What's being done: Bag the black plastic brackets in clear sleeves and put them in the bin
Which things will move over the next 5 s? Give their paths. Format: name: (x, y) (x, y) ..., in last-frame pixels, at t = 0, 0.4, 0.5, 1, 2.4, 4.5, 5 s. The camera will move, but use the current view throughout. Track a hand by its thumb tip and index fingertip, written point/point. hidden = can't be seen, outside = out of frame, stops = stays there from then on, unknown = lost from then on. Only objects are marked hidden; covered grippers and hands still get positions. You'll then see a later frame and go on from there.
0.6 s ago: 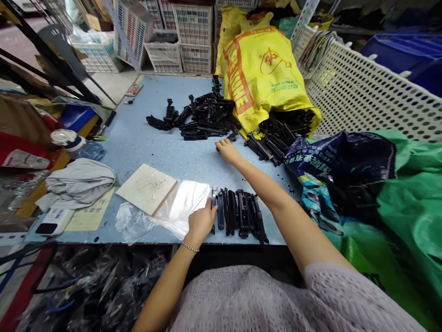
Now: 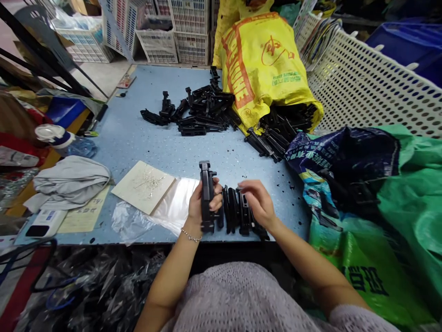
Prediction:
black plastic bracket: hidden hidden hidden (213, 212) (213, 212) (213, 212) (208, 201)
black plastic bracket: (207, 196) (212, 204) (201, 198) (205, 209) (214, 203) hidden hidden
black plastic bracket: (224, 213) (224, 213) (224, 213) (224, 213) (224, 213) (229, 203) hidden
left hand: (207, 181)/(222, 181) (202, 183)/(220, 191) (193, 181)/(213, 186) (201, 191)/(212, 195) (191, 197)/(189, 200) (91, 281)/(79, 294) (196, 201)/(196, 204)
right hand: (243, 198)/(236, 190) (223, 181)/(225, 191) (222, 191)/(223, 199) (240, 210)/(237, 204) (224, 210)/(221, 208) (233, 211)/(239, 209) (224, 203)/(219, 201)

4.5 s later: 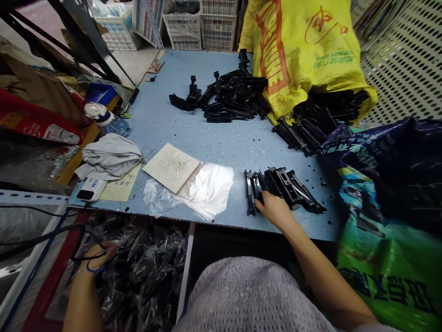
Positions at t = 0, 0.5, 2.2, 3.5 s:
black plastic bracket: (249, 192) (251, 179) hidden hidden
black plastic bracket: (258, 189) hidden (266, 197) (224, 198)
left hand: (127, 242)/(117, 252) (220, 186)/(219, 189) unknown
right hand: (257, 200)/(262, 199) (251, 189)/(245, 187) (265, 182)/(255, 183) (229, 207)/(228, 204)

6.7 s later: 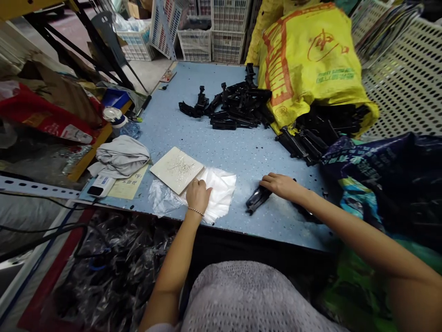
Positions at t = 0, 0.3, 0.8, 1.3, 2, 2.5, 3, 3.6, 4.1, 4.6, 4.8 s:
black plastic bracket: (259, 197) (251, 182) (232, 176) (235, 206) (126, 260) hidden hidden hidden hidden hidden hidden
black plastic bracket: (305, 200) (305, 200) (305, 200) (305, 200) (294, 191) (281, 201) (274, 198) (236, 186) (230, 189) (225, 194) (225, 190)
clear plastic sleeve: (215, 192) (220, 186) (215, 198) (220, 193) (128, 260) hidden hidden hidden hidden hidden hidden
left hand: (207, 190)/(206, 189) (227, 193)/(224, 191) (217, 187)/(217, 188) (212, 193)/(217, 177) (129, 265)/(133, 257) (193, 217)/(195, 216) (223, 193)/(222, 196) (208, 193)/(214, 190) (205, 197)/(215, 188) (207, 207)/(215, 189) (215, 218)/(226, 202)
right hand: (269, 186)/(263, 187) (258, 190)/(252, 186) (234, 189)/(229, 190) (243, 216)/(243, 220) (284, 193)/(284, 186) (272, 214)/(269, 214) (276, 205)/(272, 206) (239, 191)/(234, 192) (232, 195)/(230, 184) (226, 200)/(224, 186) (226, 200)/(223, 187)

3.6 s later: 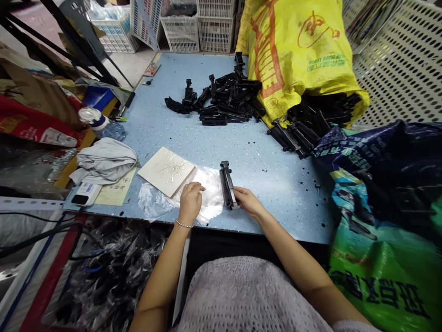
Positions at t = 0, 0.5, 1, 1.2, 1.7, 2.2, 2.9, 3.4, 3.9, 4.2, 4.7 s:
black plastic bracket: (228, 185) (221, 188) (216, 196) (215, 192) (136, 256) hidden hidden hidden hidden hidden hidden
black plastic bracket: hidden hidden hidden hidden hidden hidden hidden hidden (286, 146) (282, 184) (271, 194)
heap of black plastic brackets: (216, 100) (216, 100) (216, 100) (216, 100) (216, 100) (216, 100) (214, 94) (247, 114) (258, 104) stops
clear plastic sleeve: (208, 193) (212, 183) (211, 188) (213, 187) (141, 257) hidden hidden hidden hidden hidden hidden
left hand: (200, 193)/(206, 190) (196, 198)/(206, 188) (199, 209)/(205, 190) (207, 219)/(217, 203) (134, 259)/(143, 247) (145, 240)/(140, 241) (196, 92)/(189, 94) (235, 131)/(225, 130) (237, 165)/(234, 153) (259, 185)/(255, 174) (262, 191)/(253, 172)
right hand: (231, 190)/(227, 191) (224, 195)/(222, 182) (218, 201)/(216, 185) (218, 200)/(215, 187) (200, 233)/(198, 234) (223, 214)/(222, 215) (220, 124)/(217, 104) (261, 146)/(250, 133) (279, 160)/(283, 160) (278, 187)/(271, 194) (269, 193)/(264, 202)

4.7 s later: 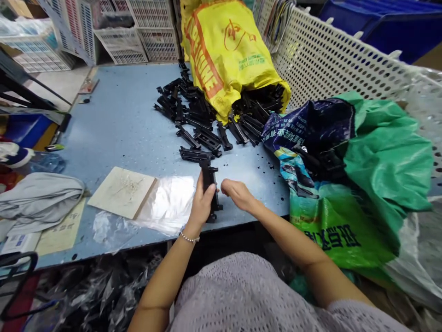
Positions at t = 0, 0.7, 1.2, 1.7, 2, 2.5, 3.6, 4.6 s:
black plastic bracket: (209, 187) (218, 197) (218, 197) (218, 197) (218, 197) (218, 197) (218, 197) hidden
black plastic bracket: (195, 155) (191, 156) (190, 179) (202, 194) (200, 198) (200, 198) (200, 198) hidden
black plastic bracket: hidden (203, 139) (203, 139) (203, 139) (204, 149) (191, 181) hidden hidden
black plastic bracket: (224, 136) (224, 136) (224, 136) (224, 136) (224, 136) (224, 136) (198, 171) hidden
left hand: (214, 186)/(206, 170) (205, 182)/(200, 177) (201, 177)/(202, 176) (210, 188)/(207, 182) (205, 183)/(198, 172) (197, 175)/(198, 169) (205, 173)/(187, 160) unknown
right hand: (222, 186)/(223, 195) (198, 162)/(202, 161) (202, 159)/(203, 172) (205, 158)/(208, 159) (211, 151)/(210, 152) (201, 167)/(206, 172) (213, 179)/(213, 180) (201, 189)/(207, 199)

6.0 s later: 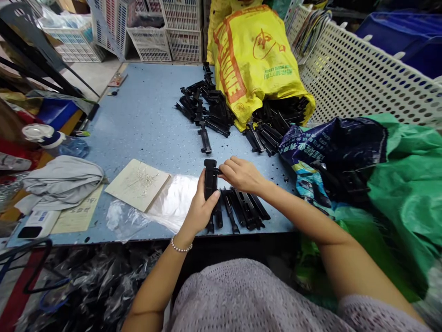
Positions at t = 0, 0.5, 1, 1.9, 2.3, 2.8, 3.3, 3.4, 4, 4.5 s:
black plastic bracket: (211, 184) (212, 188) (203, 195) (216, 188) (189, 195) (201, 189) (191, 190) (183, 190) (199, 210) (139, 241)
clear plastic sleeve: hidden hidden hidden (190, 199) (187, 211) (188, 210) (185, 210) (185, 209) (188, 200) (143, 236)
left hand: (218, 192)/(205, 169) (219, 196)/(205, 171) (209, 199)/(193, 179) (193, 206)/(192, 209) (186, 206)/(184, 204) (188, 203)/(186, 203) (184, 201)/(181, 201) (183, 201)/(176, 202) (175, 207)/(178, 189) (156, 279)/(164, 258)
right hand: (217, 177)/(222, 175) (218, 178)/(224, 179) (220, 214)/(224, 223) (222, 204)/(218, 199) (202, 204)/(197, 206) (212, 196)/(203, 198) (204, 198)/(198, 200) (199, 198)/(196, 200) (215, 212)/(204, 222) (193, 248)/(186, 226)

